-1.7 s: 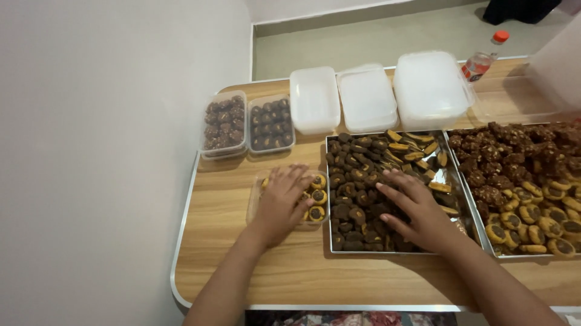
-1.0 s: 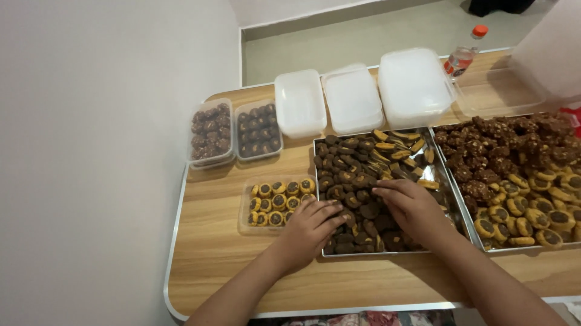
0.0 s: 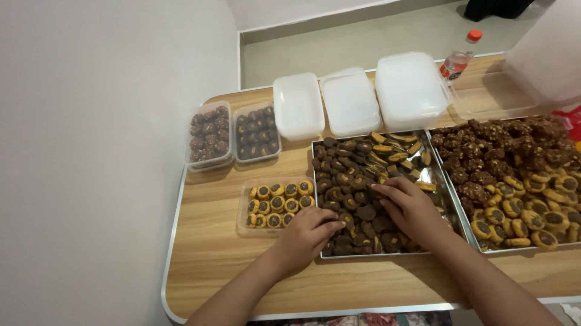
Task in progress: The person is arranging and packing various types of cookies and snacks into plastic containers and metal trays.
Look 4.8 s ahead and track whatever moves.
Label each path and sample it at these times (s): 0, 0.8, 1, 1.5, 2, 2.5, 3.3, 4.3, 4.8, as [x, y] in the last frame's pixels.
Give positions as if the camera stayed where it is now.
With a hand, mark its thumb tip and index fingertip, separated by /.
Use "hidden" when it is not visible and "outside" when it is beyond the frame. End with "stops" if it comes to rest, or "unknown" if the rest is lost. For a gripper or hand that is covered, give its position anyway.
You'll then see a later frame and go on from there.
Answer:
left hand: [333, 231]/[342, 224] [331, 226]/[338, 218] [331, 227]/[338, 220] [337, 226]/[332, 220] [338, 230]/[333, 223] [336, 228]/[333, 222] [333, 231]/[341, 213] [338, 239]/[344, 209] [326, 220]/[330, 200]
right hand: [383, 201]/[373, 184] [384, 202]/[373, 185] [383, 202]/[372, 186] [381, 202]/[372, 186] [381, 202]/[373, 187] [382, 200]/[377, 186] [387, 193]/[394, 167] [375, 207]/[375, 176] [377, 204]/[377, 183]

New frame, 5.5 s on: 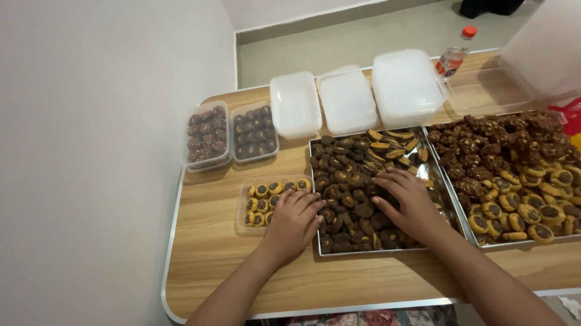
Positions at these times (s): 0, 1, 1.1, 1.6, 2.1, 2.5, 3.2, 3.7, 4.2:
left hand: [321, 218]/[326, 203] [330, 228]/[337, 217] [330, 228]/[336, 218] [331, 228]/[333, 221] [333, 228]/[323, 225] [331, 225]/[325, 222] [333, 229]/[337, 200] [332, 230]/[335, 201] [331, 229]/[334, 205]
right hand: [375, 199]/[372, 180] [375, 200]/[371, 183] [374, 200]/[371, 183] [374, 201]/[372, 183] [374, 201]/[371, 183] [375, 201]/[371, 183] [370, 207]/[367, 174] [368, 211]/[365, 179] [376, 202]/[367, 187]

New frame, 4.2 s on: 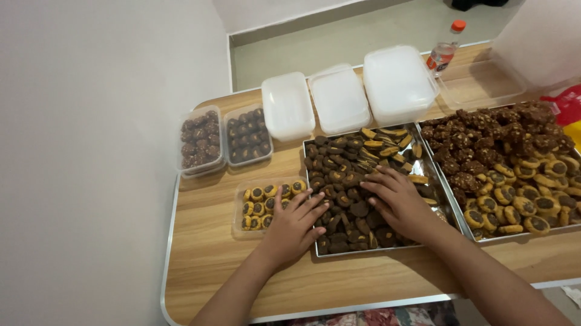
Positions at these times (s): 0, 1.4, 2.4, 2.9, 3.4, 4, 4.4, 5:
right hand: [371, 200]/[362, 185] [380, 188]/[369, 180] [375, 191]/[371, 185] [379, 191]/[370, 185] [385, 191]/[373, 189] [387, 192]/[375, 192] stops

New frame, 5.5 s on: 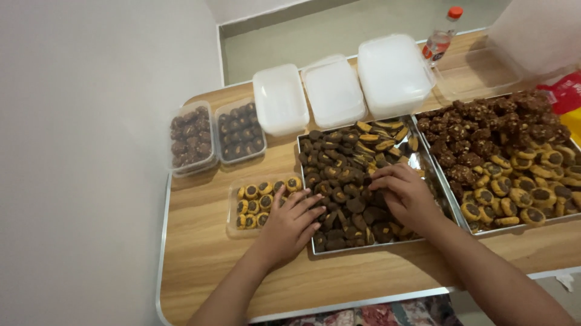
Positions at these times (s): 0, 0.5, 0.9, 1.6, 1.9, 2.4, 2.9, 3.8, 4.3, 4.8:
left hand: [320, 224]/[326, 210] [319, 226]/[324, 212] [317, 229]/[321, 214] [318, 230]/[322, 215] [317, 231]/[322, 217] [316, 234]/[321, 218] [315, 234]/[322, 215] [326, 242]/[337, 223] [333, 229]/[340, 219] [333, 236]/[335, 219]
right hand: [386, 188]/[372, 190] [383, 192]/[369, 193] [386, 195]/[370, 197] [385, 196]/[370, 199] [384, 199]/[370, 200] [378, 201]/[368, 200] [374, 202]/[365, 193] [370, 204]/[363, 174] stops

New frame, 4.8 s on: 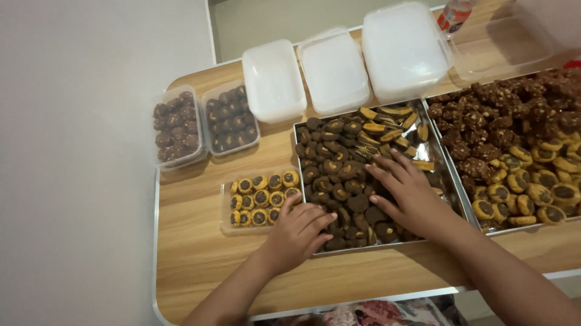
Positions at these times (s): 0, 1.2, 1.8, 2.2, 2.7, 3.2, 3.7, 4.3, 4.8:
left hand: [332, 235]/[334, 218] [335, 241]/[330, 229] [333, 238]/[331, 225] [331, 235]/[327, 223] [326, 229]/[327, 227] [324, 231]/[327, 229] [324, 232]/[326, 230] [322, 236]/[325, 232] [315, 234]/[317, 233]

